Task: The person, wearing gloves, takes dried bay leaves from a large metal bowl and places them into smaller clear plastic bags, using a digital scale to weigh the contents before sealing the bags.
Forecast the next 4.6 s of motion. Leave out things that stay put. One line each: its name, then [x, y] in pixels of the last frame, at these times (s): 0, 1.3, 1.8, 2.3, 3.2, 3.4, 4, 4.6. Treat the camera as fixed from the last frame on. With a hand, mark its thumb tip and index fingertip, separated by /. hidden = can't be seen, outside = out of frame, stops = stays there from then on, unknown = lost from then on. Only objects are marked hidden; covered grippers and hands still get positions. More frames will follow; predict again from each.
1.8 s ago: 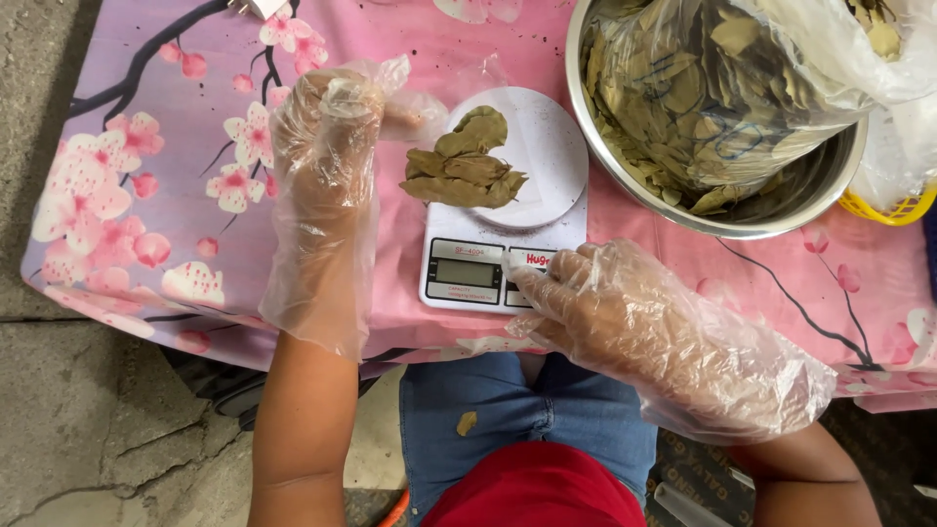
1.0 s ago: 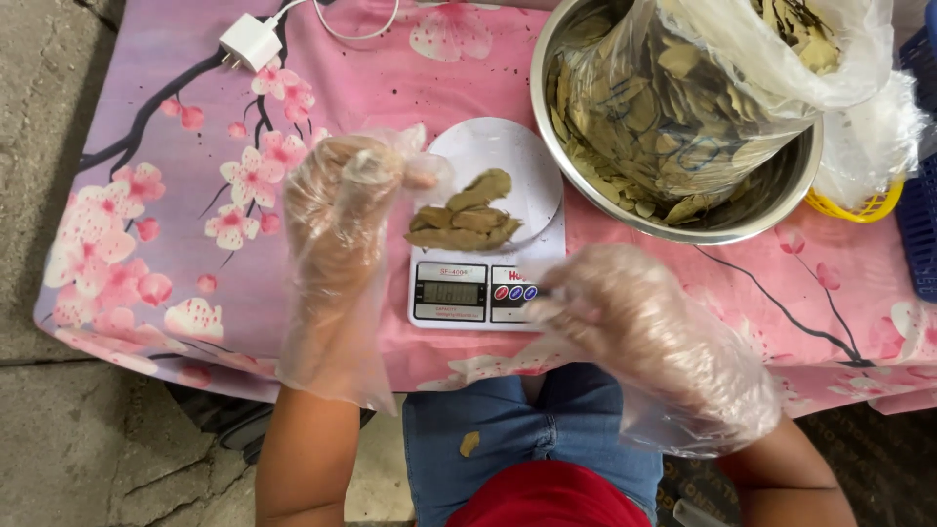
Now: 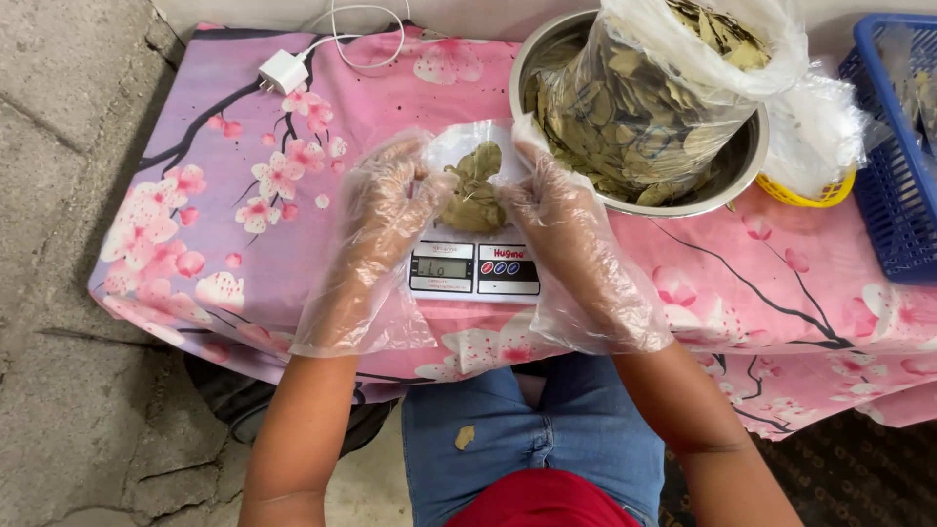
small clear bag filled with bay leaves: [473, 190] [672, 201] [729, 195] [923, 132] outside outside stops
left hand: [450, 167]/[439, 183] [626, 220]/[643, 184] [661, 231]/[655, 227] [675, 256]/[661, 204] [679, 280]/[686, 272] [689, 277]/[702, 267] [682, 275]/[679, 252] [680, 270]/[681, 247]
right hand: [501, 193]/[515, 143] [662, 218]/[658, 206] [734, 207]/[720, 196] [859, 172]/[880, 198] outside outside [788, 164]/[778, 201] [902, 101]/[897, 99]

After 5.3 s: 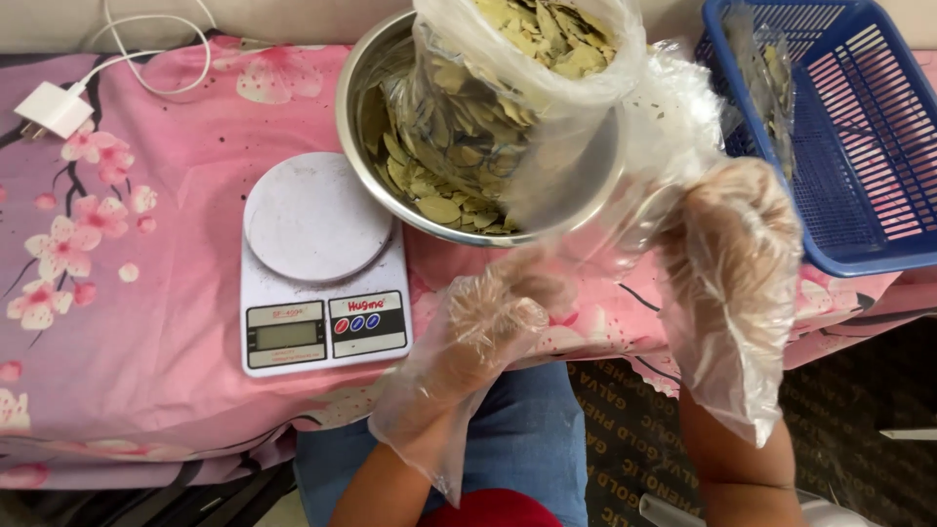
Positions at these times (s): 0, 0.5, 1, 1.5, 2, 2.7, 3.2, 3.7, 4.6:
small clear plastic bag: [593, 220] [524, 223] [533, 257] [532, 245] [535, 229] [521, 215] [380, 186] [371, 170] [391, 192]
small clear plastic bag: hidden [507, 177] [554, 224] [564, 229] [665, 112] [666, 116] hidden hidden hidden
left hand: [508, 291]/[547, 249] [483, 251]/[492, 256] [516, 264]/[512, 261] [493, 250]/[487, 251] [471, 251]/[483, 244] [458, 248]/[468, 257] [342, 167]/[356, 162] [353, 166]/[358, 156] [348, 180]/[318, 135]
right hand: [676, 183]/[682, 188] [633, 226]/[634, 231] [582, 216]/[576, 211] [607, 207]/[625, 225] [753, 100]/[746, 99] [727, 41]/[707, 54] [414, 144]/[422, 189] [406, 138]/[407, 174] [463, 202]/[492, 196]

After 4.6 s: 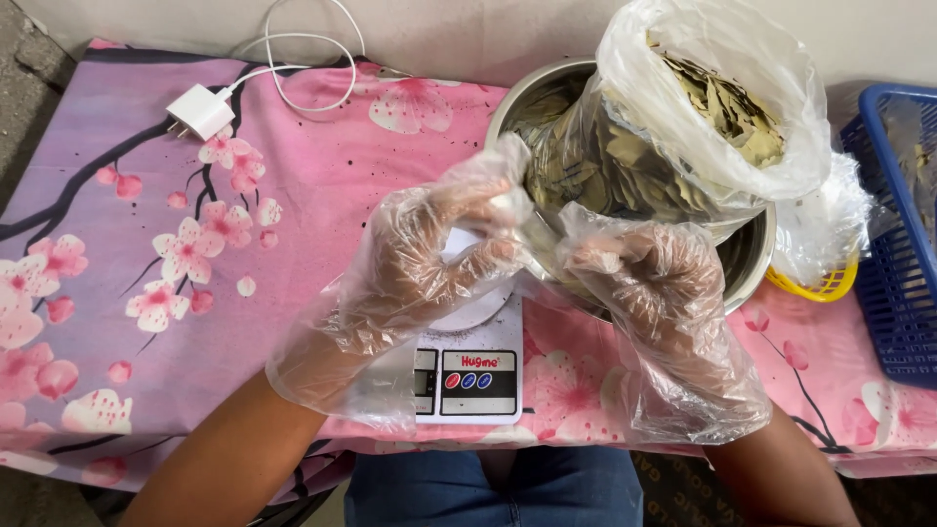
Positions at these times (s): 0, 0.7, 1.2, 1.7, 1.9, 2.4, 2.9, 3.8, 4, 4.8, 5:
small clear plastic bag: [542, 256] [537, 255] [548, 270] [558, 274] [560, 271] [549, 283] [553, 296] [563, 311] [575, 325] [633, 337] [658, 263]
left hand: [517, 245]/[506, 198] [506, 249]/[506, 219] [524, 270]/[528, 256] [516, 272]/[518, 262] [529, 289]/[538, 269] [499, 254]/[513, 250] [512, 268]/[524, 262] [504, 275]/[529, 269] [518, 312]/[535, 303] [599, 351]/[621, 300] [621, 284]/[654, 203]
right hand: [598, 270]/[635, 271] [570, 267]/[595, 273] [584, 245]/[581, 287] [606, 285]/[615, 206] [567, 319]/[570, 249] [601, 308]/[588, 304] [570, 331]/[561, 304] [583, 337]/[565, 330] [609, 309]/[633, 324] [667, 347]/[637, 326] [714, 273]/[705, 255]

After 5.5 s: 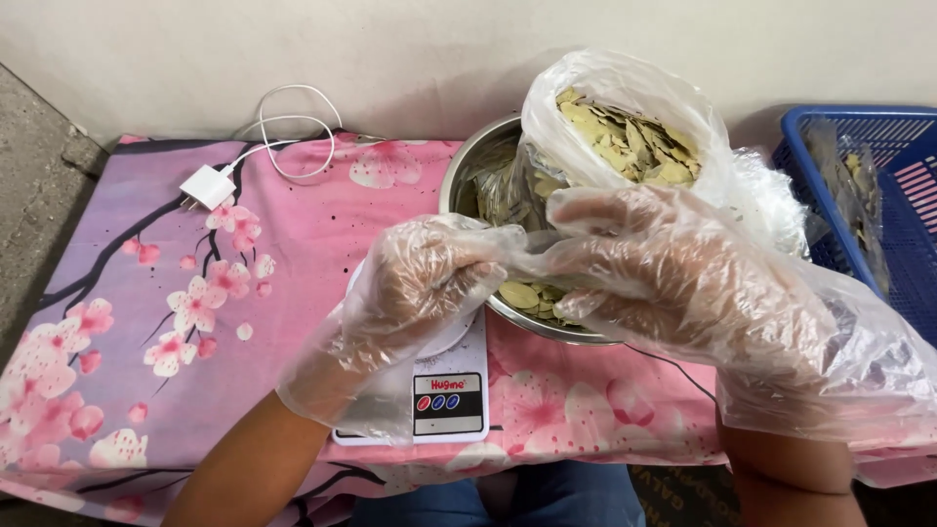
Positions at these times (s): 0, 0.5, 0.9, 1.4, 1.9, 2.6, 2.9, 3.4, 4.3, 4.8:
small clear plastic bag: [527, 258] [510, 256] [507, 261] [515, 245] [522, 249] [523, 249] [518, 252] [520, 250] [522, 251] [500, 251]
left hand: [502, 267]/[519, 251] [487, 271]/[490, 249] [492, 265]/[496, 245] [475, 253]/[470, 244] [487, 261]/[484, 247] [490, 259]/[489, 246] [490, 258]/[488, 249] [487, 257]/[484, 248] [489, 259]/[483, 248] [493, 264]/[489, 248]
right hand: [574, 302]/[537, 258] [532, 292]/[531, 280] [527, 298]/[502, 275] [557, 273]/[551, 251] [559, 267]/[549, 251] [561, 278]/[540, 245] [543, 289]/[527, 261] [560, 292]/[539, 256] [570, 300]/[545, 258] [535, 299]/[508, 271]

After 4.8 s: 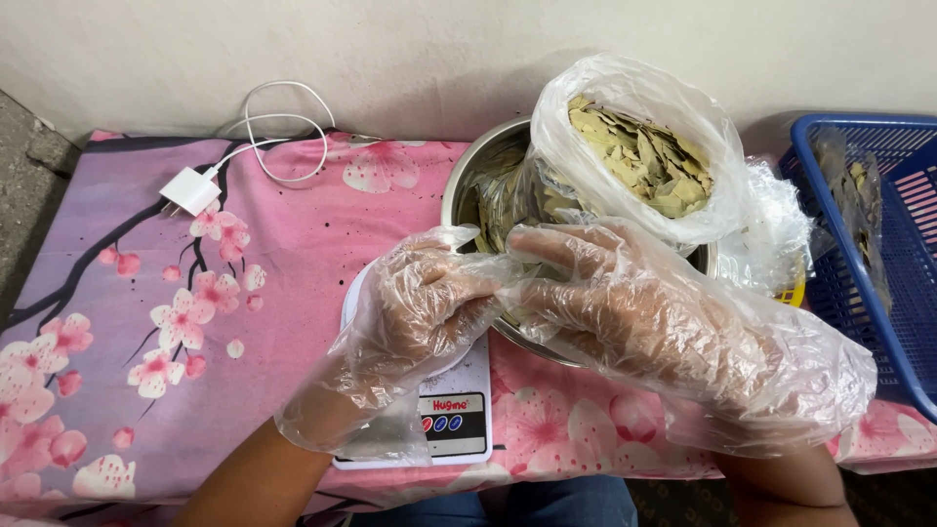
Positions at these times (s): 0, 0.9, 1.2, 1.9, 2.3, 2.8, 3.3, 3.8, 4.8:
small clear plastic bag: [509, 278] [570, 277] [565, 273] [529, 279] [512, 285] [542, 288] [596, 271] [597, 268] [619, 274]
left hand: [502, 292]/[499, 276] [496, 283]/[488, 276] [495, 281]/[489, 272] [493, 282]/[489, 271] [488, 307]/[469, 255] [522, 304]/[526, 288] [532, 269]/[524, 279] [527, 275]/[499, 294] [492, 225]/[480, 257]
right hand: [545, 328]/[517, 299] [678, 239]/[678, 214] [641, 268]/[624, 224] [568, 294]/[557, 282] [546, 294]/[565, 309] [560, 301]/[570, 310] [644, 276]/[631, 240] [667, 181]/[674, 156] [658, 162]/[659, 134]

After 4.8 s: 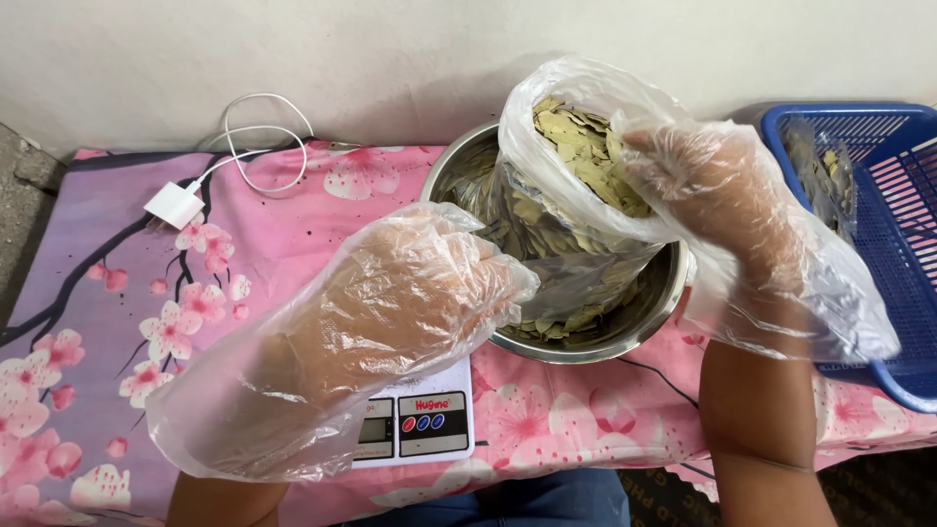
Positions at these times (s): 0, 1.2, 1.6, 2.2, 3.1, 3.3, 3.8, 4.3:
small clear plastic bag: [586, 281] [567, 277] [567, 281] [566, 279] [572, 271] [560, 272] [562, 273] [555, 268]
pinch of dried bay leaves: [627, 164] [582, 243] [573, 264] [571, 265] hidden hidden hidden hidden
left hand: [461, 237]/[449, 269] [488, 254]/[472, 283] [481, 247]/[464, 267] [427, 260]/[416, 266] [444, 267]/[435, 263] [521, 266]/[505, 254] [544, 282]/[530, 256] [448, 223]/[454, 236]
right hand: [627, 166]/[628, 137] [597, 255]/[589, 219] [591, 271]/[578, 219] [570, 253]/[564, 241] [582, 273]/[577, 248] [563, 274]/[560, 265] [581, 267]/[583, 277] [601, 270]/[592, 263]

